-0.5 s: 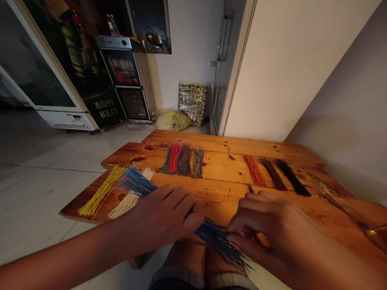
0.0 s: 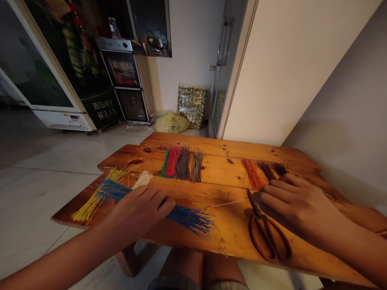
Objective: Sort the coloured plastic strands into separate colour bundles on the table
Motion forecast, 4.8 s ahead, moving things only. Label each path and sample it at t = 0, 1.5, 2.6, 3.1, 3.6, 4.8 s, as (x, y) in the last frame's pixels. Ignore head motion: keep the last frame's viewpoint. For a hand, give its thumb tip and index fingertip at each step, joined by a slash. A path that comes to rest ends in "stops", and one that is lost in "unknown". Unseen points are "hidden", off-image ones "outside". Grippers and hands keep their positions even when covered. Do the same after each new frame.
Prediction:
bundle of blue plastic strands: (154, 206) hidden (136, 246) (144, 243) (146, 237) (200, 198)
right hand: (261, 202)/(262, 206) (188, 168)/(183, 163) outside/(200, 280) (211, 271)/(201, 268) (221, 269)/(220, 271) (205, 177)/(207, 179)

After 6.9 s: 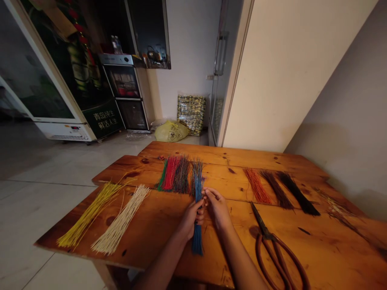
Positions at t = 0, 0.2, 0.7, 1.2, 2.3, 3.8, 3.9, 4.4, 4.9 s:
bundle of blue plastic strands: (198, 208) (199, 210) (193, 203) (193, 200) (212, 194) (213, 190) (214, 191) (220, 187) (220, 186)
left hand: (206, 200)/(204, 205) (206, 199)/(203, 205) (193, 190)/(194, 196) unknown
right hand: (209, 191)/(205, 189) (219, 181)/(215, 179) (202, 181)/(199, 184) (195, 216)/(195, 216) (210, 192)/(206, 190) (210, 191)/(210, 196) (211, 190)/(210, 196) (213, 189)/(210, 196) (213, 189)/(208, 192)

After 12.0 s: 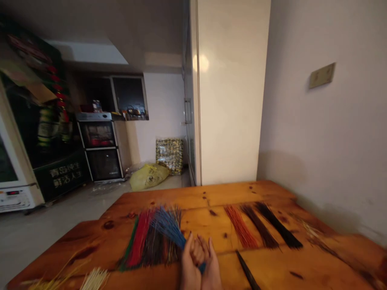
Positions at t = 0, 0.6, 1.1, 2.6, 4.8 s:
bundle of blue plastic strands: (177, 238) (180, 245) (142, 256) (147, 257) (208, 240)
left hand: (193, 233)/(193, 255) (197, 240)/(194, 263) (165, 240)/(166, 264) (162, 238)/(163, 258) (202, 250)/(205, 246)
right hand: (204, 237)/(192, 237) (206, 239)/(199, 243) (183, 258)/(183, 256) (194, 247)/(193, 248) (193, 248)/(192, 248)

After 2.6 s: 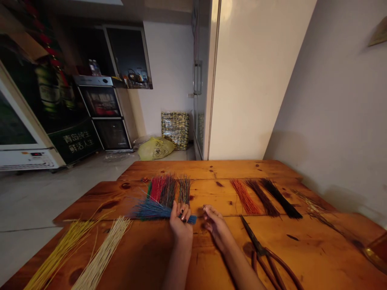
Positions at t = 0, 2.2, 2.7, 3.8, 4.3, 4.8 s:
bundle of blue plastic strands: (164, 213) (217, 205) (230, 214) hidden (202, 209) hidden
left hand: (177, 200)/(178, 215) (211, 212)/(213, 209) (219, 223)/(222, 227) unknown
right hand: (206, 209)/(204, 210) (204, 210)/(202, 210) (233, 199)/(233, 215) (261, 206)/(261, 218) (220, 201)/(217, 203) (212, 205)/(212, 206)

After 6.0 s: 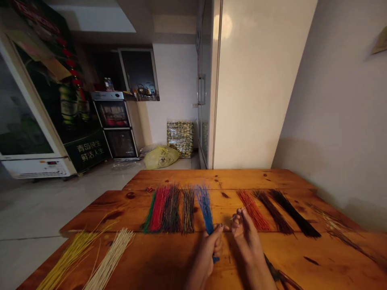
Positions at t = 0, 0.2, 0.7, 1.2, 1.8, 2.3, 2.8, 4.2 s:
bundle of blue plastic strands: (209, 224) (210, 224) (199, 221) (201, 223) (217, 228) (234, 234) (217, 226) (254, 218)
thin pale plastic strand: (229, 228) (229, 232) (232, 216) (238, 219) (236, 211) hidden hidden hidden
left hand: (223, 226)/(225, 231) (226, 229)/(226, 235) (214, 222)/(214, 229) (216, 224)/(217, 232) unknown
right hand: (241, 214)/(241, 212) (247, 213)/(247, 213) (221, 216)/(217, 213) (246, 214)/(241, 214) (224, 217)/(221, 217) unknown

